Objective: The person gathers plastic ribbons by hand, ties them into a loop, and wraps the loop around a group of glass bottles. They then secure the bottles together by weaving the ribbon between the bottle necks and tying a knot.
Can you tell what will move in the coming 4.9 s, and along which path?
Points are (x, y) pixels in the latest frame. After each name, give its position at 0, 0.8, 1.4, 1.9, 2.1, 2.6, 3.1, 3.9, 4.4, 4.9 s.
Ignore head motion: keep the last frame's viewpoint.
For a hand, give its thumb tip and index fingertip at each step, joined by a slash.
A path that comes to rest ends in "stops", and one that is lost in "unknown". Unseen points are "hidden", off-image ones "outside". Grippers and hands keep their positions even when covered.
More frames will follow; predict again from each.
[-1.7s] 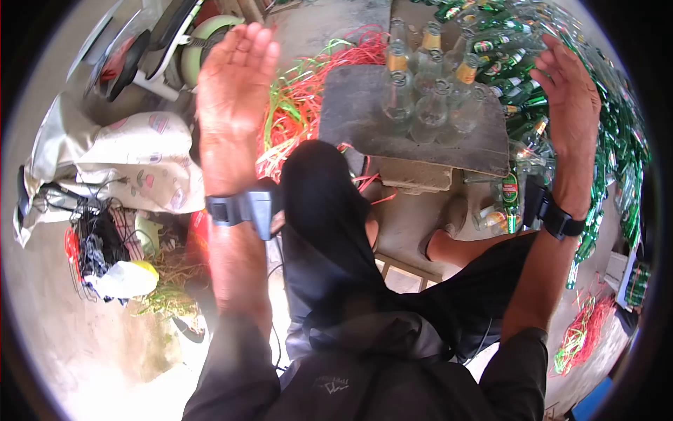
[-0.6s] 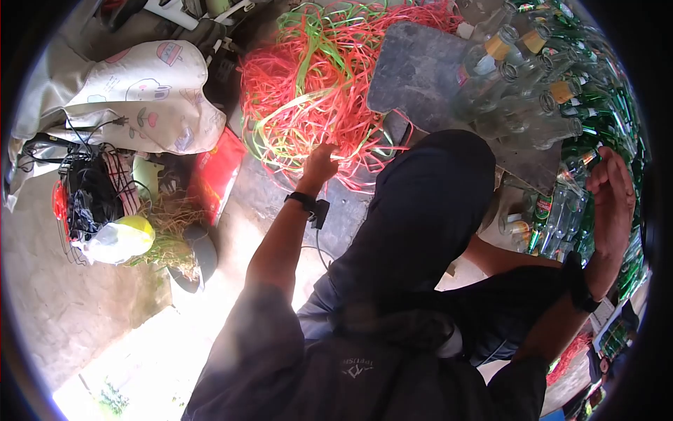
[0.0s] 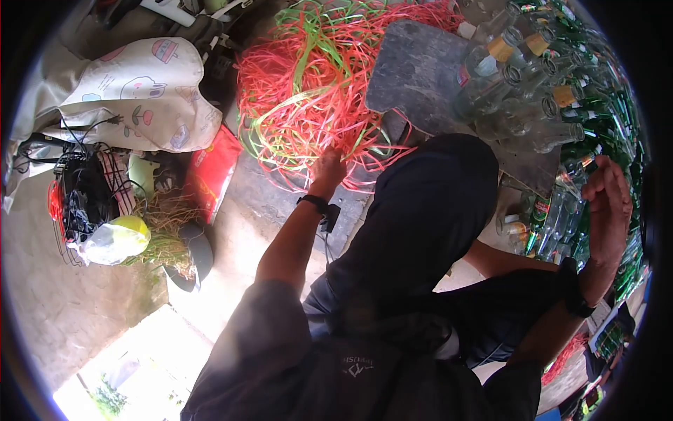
green plastic ribbon: hidden (285, 119) (376, 253) (480, 290) (482, 278) (481, 329) (493, 333) (493, 311) (494, 340) (503, 327)
left hand: (341, 162)/(342, 154) (312, 159)/(312, 157) (411, 309)/(417, 300) (335, 227)/(341, 218) (303, 210)/(307, 199) (412, 320)/(424, 316) (433, 304)/(442, 299) (400, 325)/(407, 322) (402, 310)/(404, 307) (349, 247)/(355, 239)
right hand: (610, 173)/(596, 154) (580, 175)/(566, 159) (445, 331)/(442, 318) unknown

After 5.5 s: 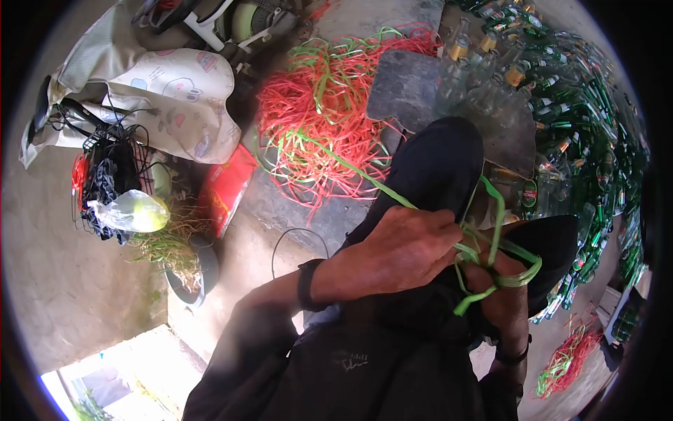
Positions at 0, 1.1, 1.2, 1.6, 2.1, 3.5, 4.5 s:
green plastic ribbon: (492, 250) (504, 264) (531, 285) (488, 255) (530, 257) (549, 236) (617, 280)
left hand: (448, 250)/(453, 241) (382, 219)/(387, 213) (406, 234)/(411, 229) (431, 242)/(434, 237) (350, 188)/(353, 182) (358, 199)/(361, 194) (490, 155)/(469, 166)
right hand: (466, 277)/(471, 256) (619, 298)/(617, 281) (561, 275)/(559, 257) (485, 271)/(485, 249) unknown

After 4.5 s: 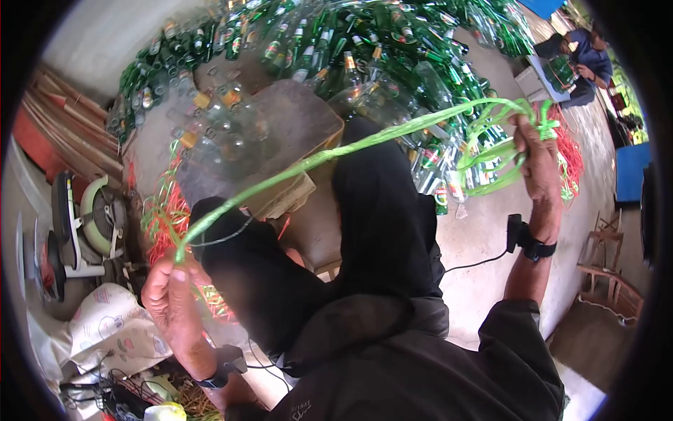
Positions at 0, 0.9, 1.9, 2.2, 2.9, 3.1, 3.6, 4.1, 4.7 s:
green plastic ribbon: (452, 112) (405, 146) (233, 91) (215, 80) (297, 123) (305, 131) (316, 151) (321, 155) (279, 122)
left hand: (178, 266)/(190, 274) (219, 135)/(238, 144) (102, 156)/(113, 154) (113, 154)/(121, 150) (193, 152)/(199, 153) (202, 161)/(207, 164) (210, 169)/(214, 172) (219, 194)/(222, 195) (231, 188)/(236, 187)
right hand: (523, 119)/(510, 123) (443, 150)/(444, 131) (303, 72)/(313, 90) (266, 62)/(272, 72) (263, 87)/(269, 94) (270, 101)/(275, 106) (273, 106)/(275, 109) (278, 113)/(280, 119) (291, 135)/(295, 143)

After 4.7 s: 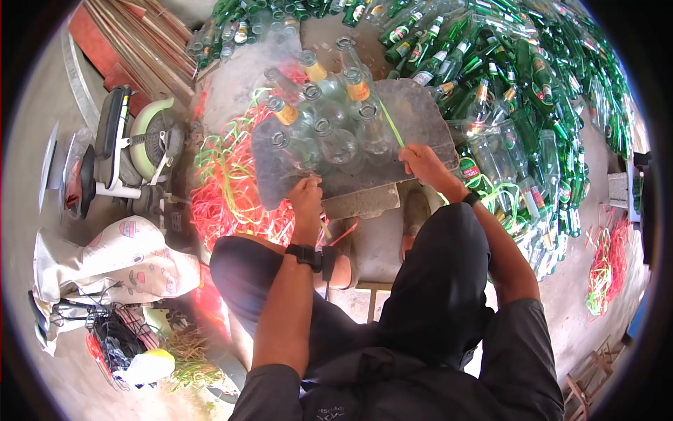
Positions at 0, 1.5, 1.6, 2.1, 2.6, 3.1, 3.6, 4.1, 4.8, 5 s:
green plastic ribbon: (395, 132) (402, 156) (402, 158) (400, 168) (394, 164) (394, 163) (395, 162) (398, 162) (385, 165) (388, 163)
left hand: (314, 179)/(320, 180) (343, 180)/(350, 177) (348, 179)/(354, 176) (364, 174)/(372, 172) (384, 167)/(393, 169) (386, 165)/(389, 168) (388, 164)/(391, 166) (397, 164)/(393, 160) (399, 162)/(399, 161) (398, 158)/(399, 160)
right hand: (404, 153)/(403, 162) (402, 177)/(410, 192) (403, 177)/(411, 195) (412, 215)/(400, 201) (402, 213)/(400, 211) (411, 161)/(403, 174) (404, 158)/(405, 166) (412, 158)/(412, 168) (397, 152)/(400, 160) (401, 152)/(400, 157)

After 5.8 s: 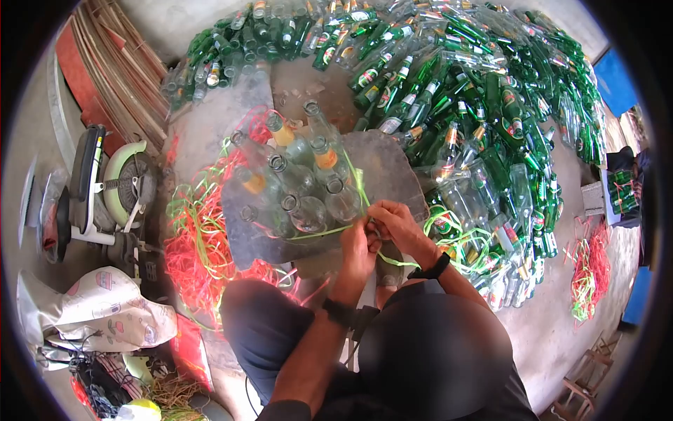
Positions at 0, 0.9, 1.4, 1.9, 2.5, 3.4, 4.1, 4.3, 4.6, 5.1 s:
green plastic ribbon: (363, 205) (366, 217) (358, 218) (359, 217) (358, 217) (353, 224) (360, 219) stops
left hand: (366, 214)/(368, 221) (368, 220)/(368, 228) (359, 225)/(358, 227) (358, 223)/(360, 225) (356, 222)/(359, 224) (355, 223)/(358, 224) (370, 223)/(374, 226) (369, 221)/(373, 228) (371, 224)/(374, 235) (358, 224)/(371, 230)
right hand: (374, 210)/(375, 222) (378, 219)/(380, 218) (371, 205)/(375, 203) (371, 209)/(373, 206) (371, 205)/(377, 207) (371, 203)/(377, 205) (372, 233)/(370, 242) (379, 220)/(379, 230) (365, 217)/(366, 224) (364, 219)/(366, 223)

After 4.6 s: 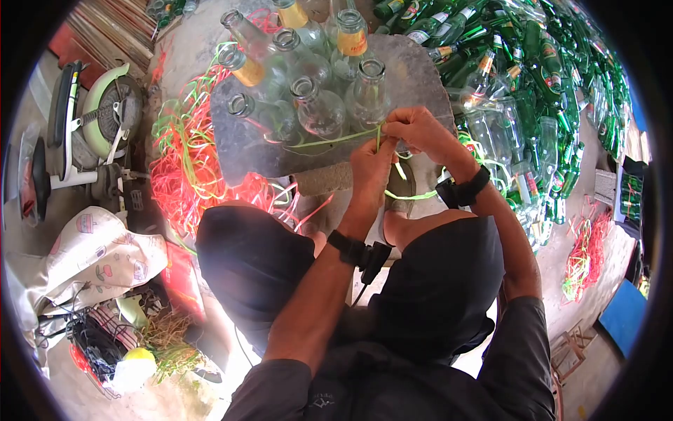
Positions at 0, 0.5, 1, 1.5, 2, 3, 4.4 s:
left hand: (395, 137)/(396, 151) (379, 136)/(394, 144) (381, 134)/(386, 134) (380, 138)/(376, 133) (387, 137)/(384, 127) (384, 129)/(384, 132) (385, 127)/(385, 132)

